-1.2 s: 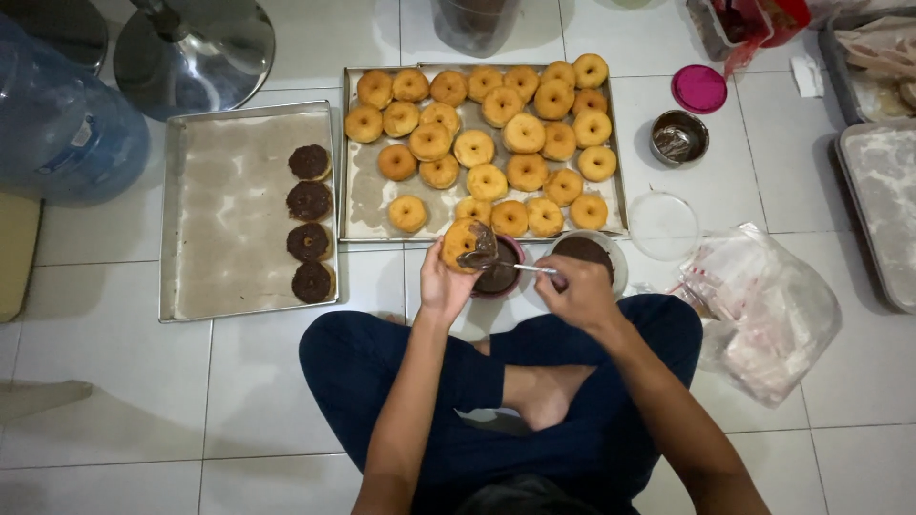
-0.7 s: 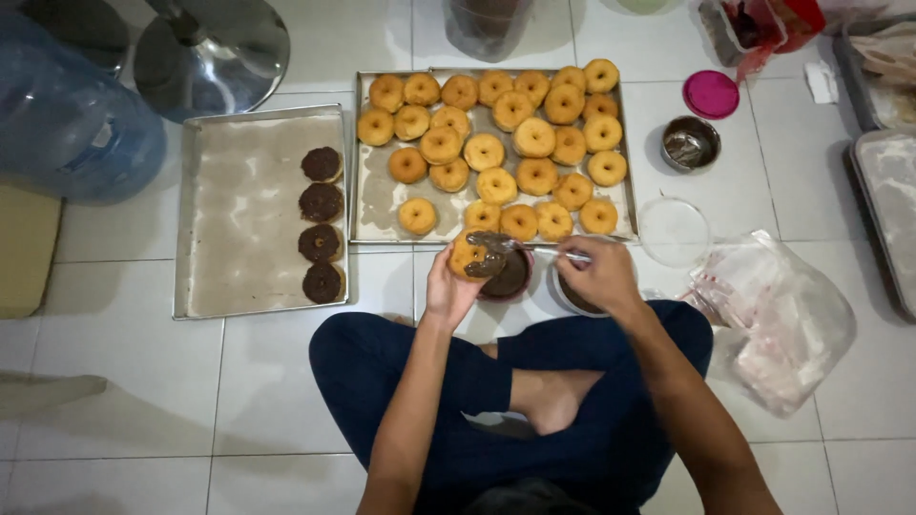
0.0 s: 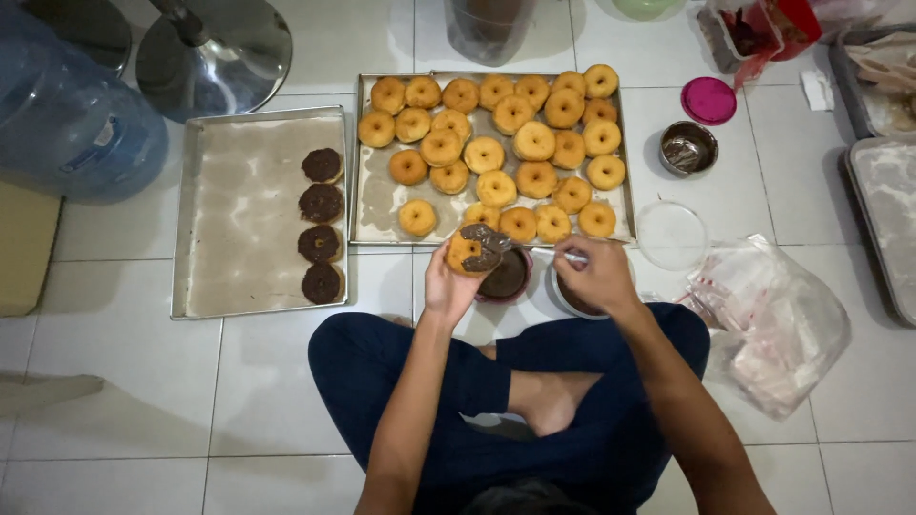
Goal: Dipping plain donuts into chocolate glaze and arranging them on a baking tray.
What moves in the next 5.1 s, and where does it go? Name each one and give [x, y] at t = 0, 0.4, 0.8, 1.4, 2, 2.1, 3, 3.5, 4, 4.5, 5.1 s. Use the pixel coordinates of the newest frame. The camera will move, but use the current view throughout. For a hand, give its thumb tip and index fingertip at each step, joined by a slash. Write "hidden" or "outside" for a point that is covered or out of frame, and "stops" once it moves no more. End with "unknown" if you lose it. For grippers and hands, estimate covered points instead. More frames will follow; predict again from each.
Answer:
ring donut with chocolate glaze: [474, 252] [479, 255] [474, 253] [478, 253] [465, 246] [463, 245] [464, 245] [455, 242] [453, 241] [465, 244] [472, 250]
metal spoon: [535, 250] [519, 246] [523, 237] [521, 243] [517, 267] [519, 262] [506, 254] [502, 265] [523, 253] [513, 262] [522, 234]
left hand: [448, 238]/[469, 226] [455, 240]/[473, 224] [450, 241]/[469, 224] [453, 243]/[470, 223] [439, 240]/[456, 224] [437, 240]/[455, 224] [440, 240]/[461, 223] [428, 239]/[445, 220] [425, 240]/[444, 223] [439, 238]/[456, 222] [445, 241]/[464, 225]
right hand: [555, 260]/[554, 253] [537, 259]/[534, 249] [546, 247]/[543, 241] [545, 253]/[542, 246] [537, 276]/[535, 268] [542, 268]/[540, 264] [521, 265]/[520, 257] [519, 273]/[516, 268] [544, 264]/[541, 259] [534, 275]/[530, 266] [545, 242]/[544, 237]

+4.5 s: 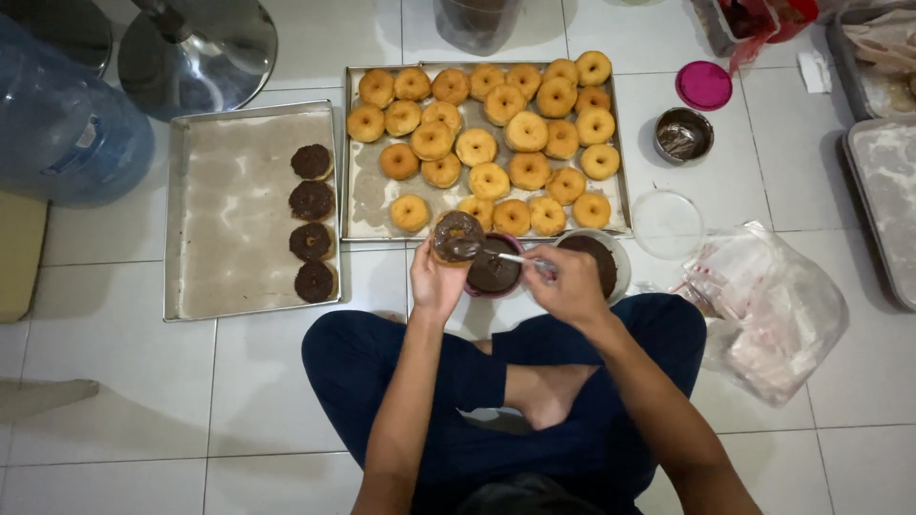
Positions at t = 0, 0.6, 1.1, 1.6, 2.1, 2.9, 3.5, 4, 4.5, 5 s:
metal spoon: [505, 256] [513, 227] [537, 240] [503, 261] [509, 257] [513, 232] [518, 252] [518, 253] [509, 261] [523, 257]
right hand: [527, 269]/[522, 260] [537, 235]/[536, 230] [553, 247]/[550, 240] [520, 273]/[520, 264] [531, 264]/[528, 261] [534, 240]/[533, 235] [542, 257]/[540, 255] [544, 260]/[538, 255] [528, 269]/[527, 265] [548, 262]/[542, 260]

